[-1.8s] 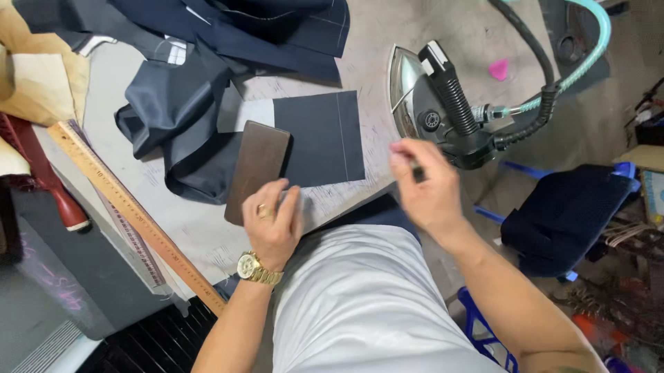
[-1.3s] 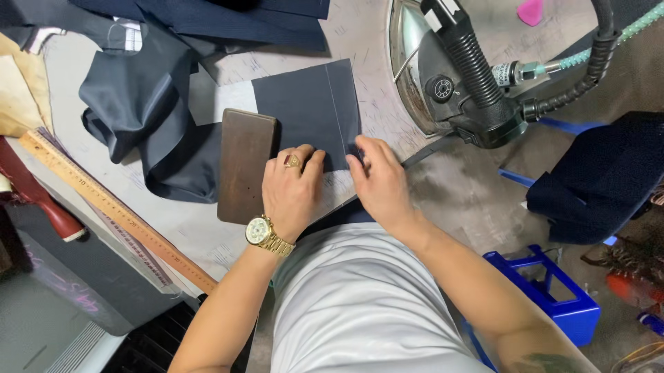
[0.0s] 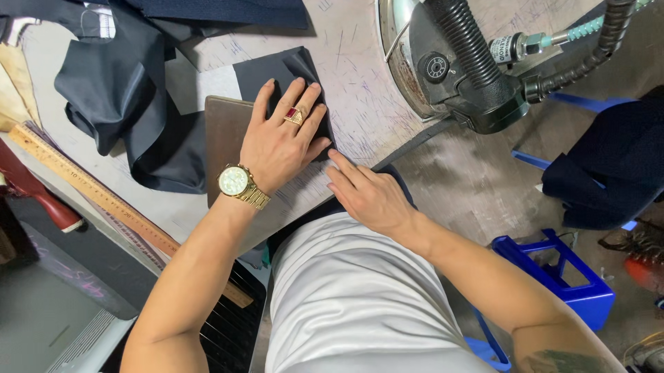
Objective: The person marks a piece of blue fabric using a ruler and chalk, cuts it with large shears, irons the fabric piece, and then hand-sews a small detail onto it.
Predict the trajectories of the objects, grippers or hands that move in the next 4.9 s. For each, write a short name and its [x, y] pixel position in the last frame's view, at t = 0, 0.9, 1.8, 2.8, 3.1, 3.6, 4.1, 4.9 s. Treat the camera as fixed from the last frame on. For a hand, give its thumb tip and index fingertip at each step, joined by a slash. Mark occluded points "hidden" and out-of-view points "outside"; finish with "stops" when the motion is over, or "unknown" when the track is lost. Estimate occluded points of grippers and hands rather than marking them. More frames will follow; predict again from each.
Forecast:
steam iron: [448, 64] [448, 64] [448, 64] [364, 162] [360, 160] [364, 152] [372, 148] [429, 86]
flat brown pressing block: [225, 140] [225, 140] [225, 140] [225, 140] [225, 140] [244, 152] [299, 168] [311, 172]
dark blue-grey lining fabric: [176, 130] [176, 128] [172, 134] [168, 143] [164, 144] [183, 137] [183, 137] [186, 131]
left hand: [329, 136]/[324, 107] [331, 136]/[324, 105] [327, 149]/[324, 90] [325, 155]/[315, 89] [325, 155]/[315, 88] [265, 172]/[238, 150] [306, 186]/[301, 162] [314, 73]/[298, 77]
right hand: [333, 181]/[327, 167] [333, 187]/[327, 171] [347, 161]/[343, 141] [354, 166]/[365, 135] [346, 165]/[359, 136] [346, 164]/[362, 133] [359, 162]/[376, 127] [420, 99]/[430, 64]

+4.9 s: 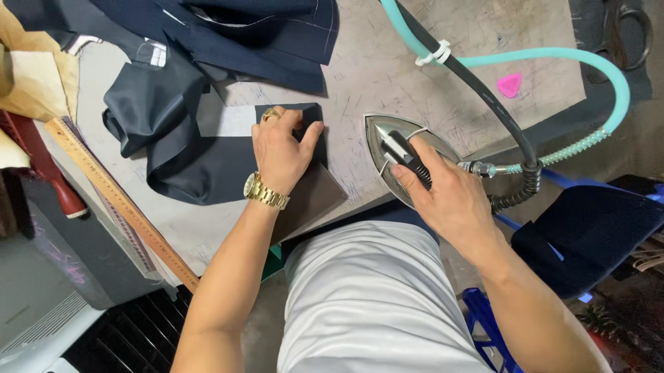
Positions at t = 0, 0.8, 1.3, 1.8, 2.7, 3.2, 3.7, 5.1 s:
steam iron: [407, 157] [392, 153] [363, 152] [358, 145] [364, 137] [344, 145] [339, 121] [399, 8]
dark blue-grey lining fabric: [202, 150] [204, 146] [202, 147] [201, 148] [197, 150] [202, 148] [186, 147] [186, 147]
left hand: [319, 124]/[305, 125] [319, 111]/[305, 114] [318, 112]/[303, 116] [316, 106]/[301, 112] [287, 119]/[305, 108] [291, 122]/[308, 108] [311, 222]/[298, 196] [315, 221]/[296, 209]
right hand: [396, 169]/[409, 142] [379, 190]/[388, 155] [344, 195]/[353, 159] [341, 178]/[352, 143] [370, 167]/[377, 140] [330, 184]/[337, 150] [346, 136]/[360, 105] [448, 76]/[440, 46]

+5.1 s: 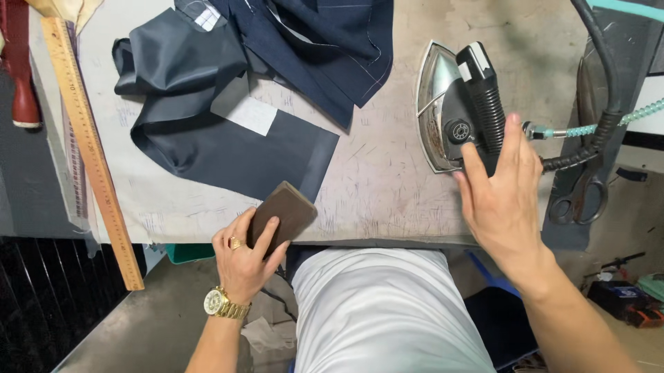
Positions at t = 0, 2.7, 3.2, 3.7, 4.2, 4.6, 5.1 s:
steam iron: [465, 112] [511, 48] stops
flat brown pressing block: [278, 220] [204, 193] stops
needle with white thread: hidden outside outside outside outside [175, 292] [344, 299]
left hand: [287, 236]/[276, 218] outside outside outside outside [81, 227]/[91, 219] [337, 348]/[341, 338]
right hand: [462, 169]/[468, 144] [411, 201]/[426, 196] [39, 247]/[30, 237] outside [105, 344]/[103, 307] [265, 341]/[254, 305] [349, 227]/[352, 219]

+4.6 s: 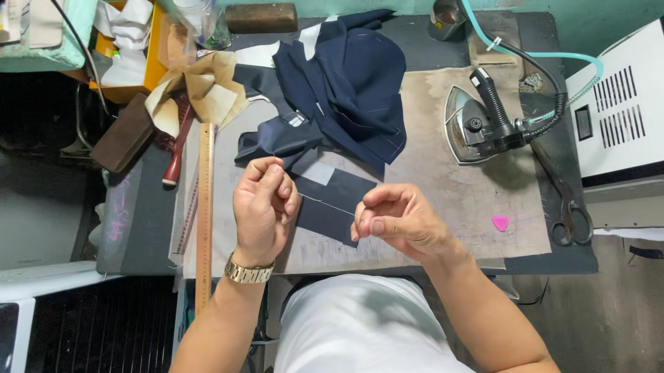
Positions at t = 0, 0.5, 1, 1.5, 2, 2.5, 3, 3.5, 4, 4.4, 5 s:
dark blue-grey lining fabric: [290, 155] [290, 155] [290, 155] [290, 155] [290, 155] [288, 171] [290, 170] [290, 167] [287, 173] stops
needle with white thread: [316, 201] [408, 221] [379, 221] [382, 220] [301, 233] [351, 198] stops
left hand: [276, 165]/[280, 163] [411, 231]/[412, 232] [359, 189]/[362, 189] [366, 219]/[368, 220] [304, 235]/[301, 230] [348, 203]/[350, 202] [357, 201]/[360, 201] [355, 204]/[359, 204] [355, 203]/[358, 203] stops
right hand: [367, 230]/[363, 201] [403, 189]/[405, 181] [397, 236]/[408, 234] [418, 229]/[435, 240] [382, 224]/[379, 221] [365, 194]/[365, 196] [363, 193]/[365, 195] [366, 184]/[365, 178] [364, 197]/[362, 180] [360, 194]/[363, 180] [359, 193]/[362, 184]

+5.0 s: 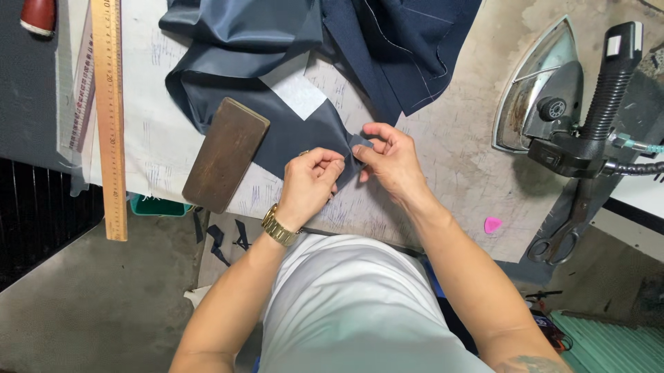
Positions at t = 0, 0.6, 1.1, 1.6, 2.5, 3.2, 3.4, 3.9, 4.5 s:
dark blue-grey lining fabric: [252, 86] [253, 87] [251, 87] [252, 85] [253, 84] [255, 84] [257, 84] [258, 84] [267, 83]
needle with white thread: [345, 157] [349, 158] [351, 158] [351, 155] [352, 156] [352, 156] [352, 156] [353, 156] [366, 140]
left hand: [339, 163]/[344, 160] [343, 165]/[347, 163] [346, 162]/[350, 161] [343, 163]/[348, 160] [344, 159]/[346, 161] [344, 161]/[346, 163] [343, 162]/[346, 164] [342, 162]/[345, 162] [365, 135]/[364, 139]

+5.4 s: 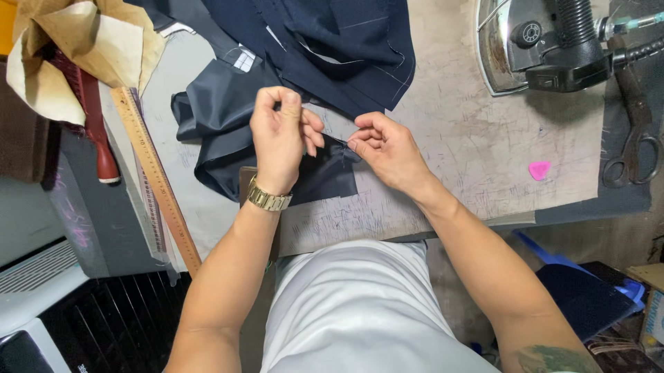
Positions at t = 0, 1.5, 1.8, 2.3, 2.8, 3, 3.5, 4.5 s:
dark blue-grey lining fabric: [237, 135] [239, 123] [242, 130] [254, 146] stops
needle with white thread: [330, 136] [340, 134] [346, 130] [354, 150] [330, 148] [334, 148] [330, 154] [361, 179]
left hand: [290, 92]/[294, 98] [342, 134]/[337, 139] [351, 132]/[346, 121] [352, 174]/[356, 164] [316, 153]/[319, 148] [311, 151]/[316, 150] [313, 155]/[317, 152] [372, 218]/[374, 209]
right hand: [354, 144]/[355, 122] [336, 166]/[343, 138] [343, 163]/[348, 142] [359, 154]/[360, 135] [359, 153]/[361, 142] [385, 153]/[394, 129] [396, 155]/[407, 129] [402, 150]/[399, 151]

